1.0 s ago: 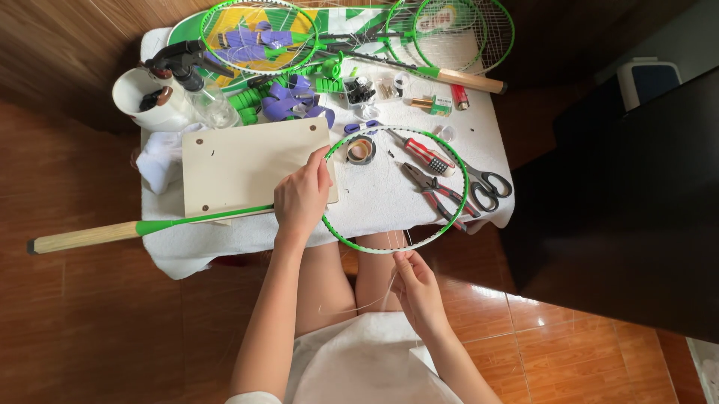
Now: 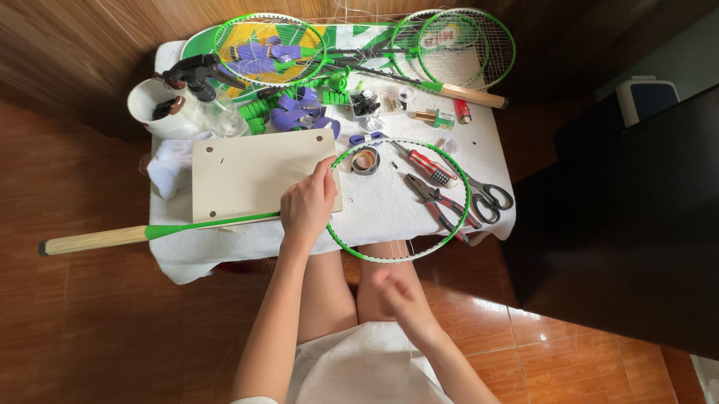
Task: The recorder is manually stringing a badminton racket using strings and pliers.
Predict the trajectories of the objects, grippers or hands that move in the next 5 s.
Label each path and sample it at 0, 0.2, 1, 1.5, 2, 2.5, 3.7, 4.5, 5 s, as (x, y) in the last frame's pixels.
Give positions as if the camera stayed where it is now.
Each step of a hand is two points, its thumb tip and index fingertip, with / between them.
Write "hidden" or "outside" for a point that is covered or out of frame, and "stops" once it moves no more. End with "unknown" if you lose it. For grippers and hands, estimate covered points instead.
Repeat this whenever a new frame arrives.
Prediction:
thin white racket string: (395, 265) (387, 267) (396, 254) (398, 253) (405, 254) (404, 255) (386, 187) (384, 157) hidden
right hand: (383, 280)/(377, 284) (315, 309)/(309, 319) (377, 338)/(356, 337) (413, 289)/(409, 285) (409, 263)/(408, 270) (412, 263)/(413, 274) (388, 134)/(384, 133) (389, 95)/(398, 88) unknown

